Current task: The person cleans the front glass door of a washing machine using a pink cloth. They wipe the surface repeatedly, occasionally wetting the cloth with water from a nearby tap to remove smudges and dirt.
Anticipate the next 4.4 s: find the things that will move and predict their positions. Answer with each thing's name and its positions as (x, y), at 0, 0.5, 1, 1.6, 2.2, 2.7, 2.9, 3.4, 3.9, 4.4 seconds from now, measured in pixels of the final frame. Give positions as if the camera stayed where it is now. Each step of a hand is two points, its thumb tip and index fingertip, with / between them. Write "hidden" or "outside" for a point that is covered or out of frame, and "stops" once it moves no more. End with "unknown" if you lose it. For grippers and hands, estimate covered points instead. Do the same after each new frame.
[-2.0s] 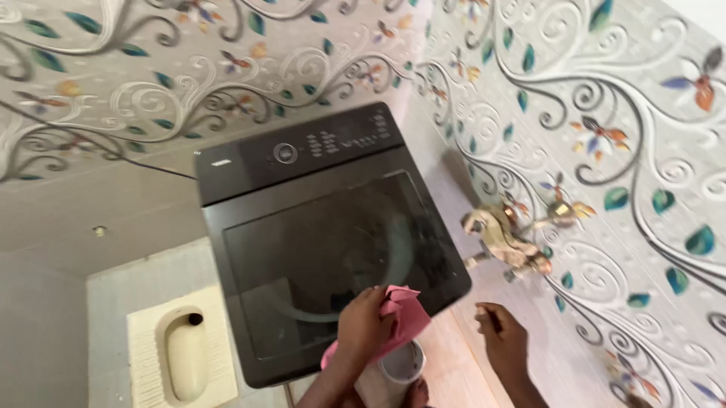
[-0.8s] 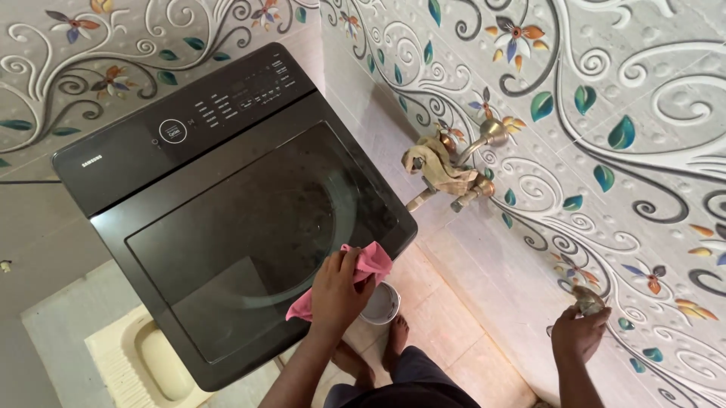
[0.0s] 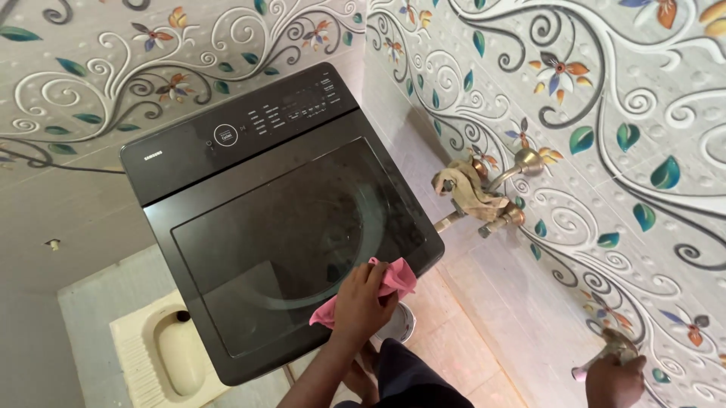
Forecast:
pink cloth: (380, 286) (386, 290) (391, 292) (389, 291) (387, 292) (376, 301) (354, 316) (330, 335) (335, 330) (343, 312)
small brass tap handle: (619, 346) (634, 355) (634, 355) (634, 355) (634, 355) (634, 355) hidden hidden hidden (620, 350)
left hand: (394, 292)/(387, 265) (395, 300)/(392, 271) (398, 299)/(395, 272) (397, 299)/(392, 271) (395, 302)/(391, 273) (382, 310)/(379, 281) (359, 320)/(349, 294) (334, 342)/(318, 318) (348, 338)/(327, 310) (352, 318)/(342, 289)
right hand: (617, 346)/(635, 354) (587, 357)/(577, 353) (605, 362)/(597, 365) (600, 353)/(600, 369) (574, 334)/(576, 345) (513, 215)/(515, 228) (401, 98)/(408, 123) (204, 139)/(207, 157) (431, 174)/(427, 152) (611, 367)/(606, 389)

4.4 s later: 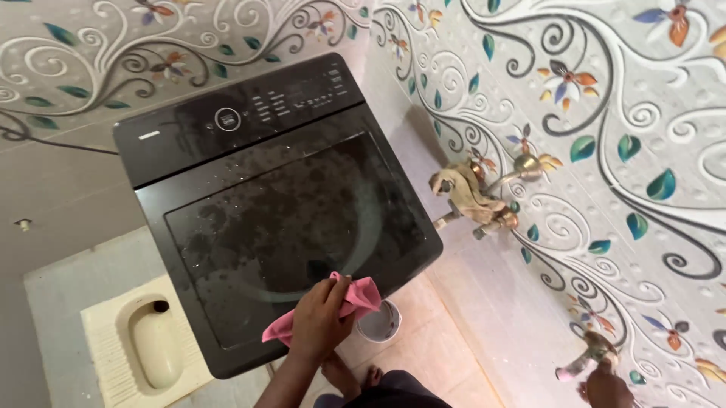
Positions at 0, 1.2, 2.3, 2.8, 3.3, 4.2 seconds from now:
pink cloth: (346, 300) (347, 302) (405, 243) (362, 186) (248, 250) (351, 192)
left hand: (354, 306)/(346, 277) (353, 309)/(349, 278) (372, 253)/(372, 242) (302, 273)/(294, 260) (249, 336)/(237, 327) (261, 328)/(252, 319)
right hand: (591, 364)/(584, 385) (530, 344)/(528, 336) (394, 260)/(416, 227) (350, 180)/(366, 142) (228, 273)/(213, 235) (320, 198)/(328, 159)

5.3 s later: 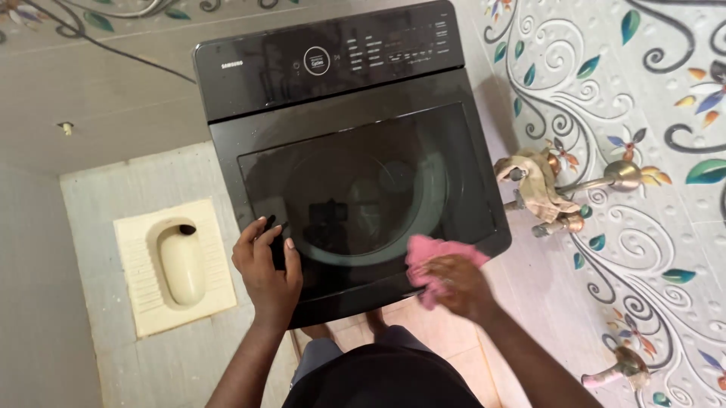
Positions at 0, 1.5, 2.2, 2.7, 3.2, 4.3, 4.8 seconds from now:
pink cloth: (440, 265) (272, 212) (268, 171) (343, 154) (427, 126) (468, 222) (366, 260)
left hand: (289, 243)/(277, 229) (240, 287)/(211, 274) (273, 263)/(253, 247) (275, 230)/(253, 214) (271, 217)/(248, 207) (263, 210)/(244, 202) (244, 217)/(232, 202)
right hand: (430, 291)/(419, 273) (234, 224)/(225, 176) (259, 159)/(248, 143) (337, 142)/(331, 120) (434, 117)/(433, 98) (496, 232)/(495, 209) (359, 277)/(352, 240)

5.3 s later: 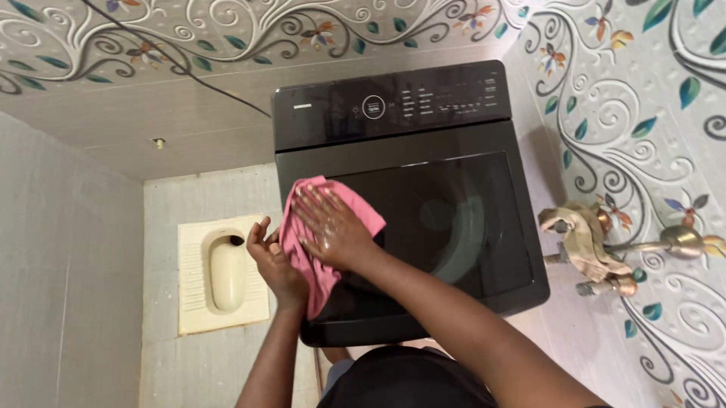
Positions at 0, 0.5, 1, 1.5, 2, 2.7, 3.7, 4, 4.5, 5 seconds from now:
pink cloth: (324, 236) (325, 194) (450, 160) (483, 184) (501, 251) (480, 272) (324, 214) (324, 199) (411, 188) (495, 185)
left hand: (273, 242)/(260, 223) (294, 237)/(260, 226) (297, 235)/(266, 222) (309, 229)/(283, 215) (306, 226)/(283, 212) (298, 231)/(282, 212) (292, 235)/(260, 219) (295, 233)/(266, 220) (297, 233)/(277, 215) (293, 233)/(276, 217)
right hand: (303, 240)/(295, 202) (308, 188)/(308, 154) (466, 149)/(483, 119) (514, 187)/(529, 160) (515, 274)/(545, 248) (456, 291)/(450, 254) (283, 213)/(273, 177) (291, 192)/(283, 162) (395, 176)/(400, 144) (489, 171)/(509, 146)

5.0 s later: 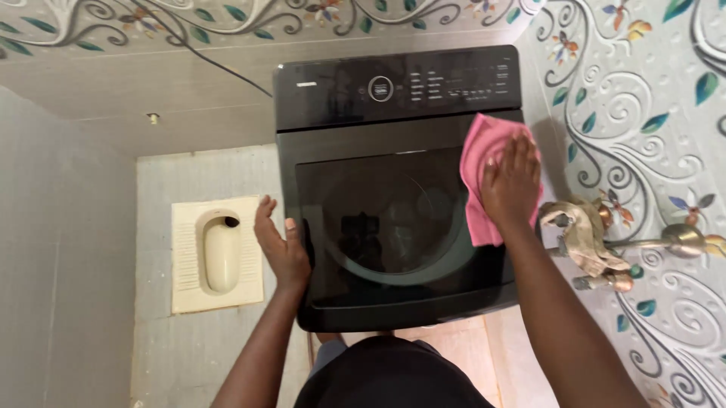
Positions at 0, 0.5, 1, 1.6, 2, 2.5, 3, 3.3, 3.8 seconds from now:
pink cloth: (497, 176) (429, 192) (334, 200) (351, 256) (350, 274) (380, 273) (487, 262) (535, 240) (509, 263)
left hand: (290, 219)/(272, 201) (286, 217)/(276, 197) (277, 223)/(269, 199) (266, 225)/(268, 203) (272, 222)/(270, 203) (277, 224)/(267, 205) (276, 223)/(267, 203) (279, 223)/(271, 205) (285, 225)/(273, 209)
right hand: (492, 161)/(514, 136) (403, 180)/(425, 147) (303, 202)/(296, 165) (331, 297)/(315, 275) (333, 317)/(314, 303) (376, 311)/(359, 299) (492, 287)/(475, 285) (531, 264)/(524, 261) (479, 249)/(486, 250)

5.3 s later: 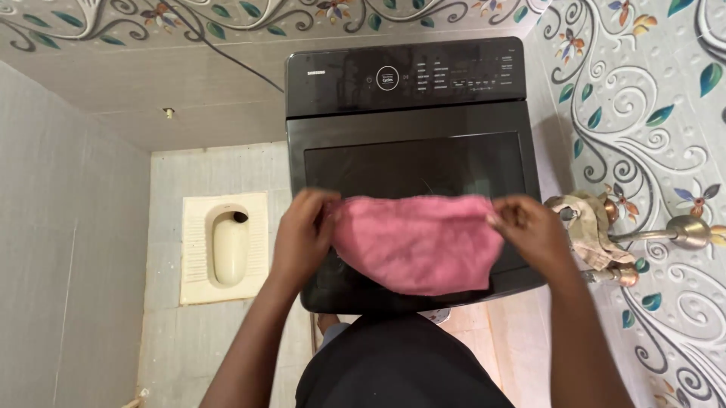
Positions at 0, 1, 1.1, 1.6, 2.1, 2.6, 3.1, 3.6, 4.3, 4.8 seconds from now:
pink cloth: (415, 241) (379, 215) (373, 205) (358, 155) (378, 108) (319, 105) (348, 92) (458, 73) (514, 137) (516, 195)
left hand: (333, 216)/(334, 200) (301, 214)/(286, 202) (302, 214)/(285, 201) (307, 214)/(291, 202) stops
right hand: (491, 220)/(498, 208) (343, 229)/(353, 184) (339, 220)/(348, 175) (330, 154)/(353, 113) (346, 95)/(392, 61) (273, 136)/(266, 99) (335, 96)/(341, 51) (442, 64)/(463, 26) (533, 134)/(526, 139) (500, 212)/(539, 177)

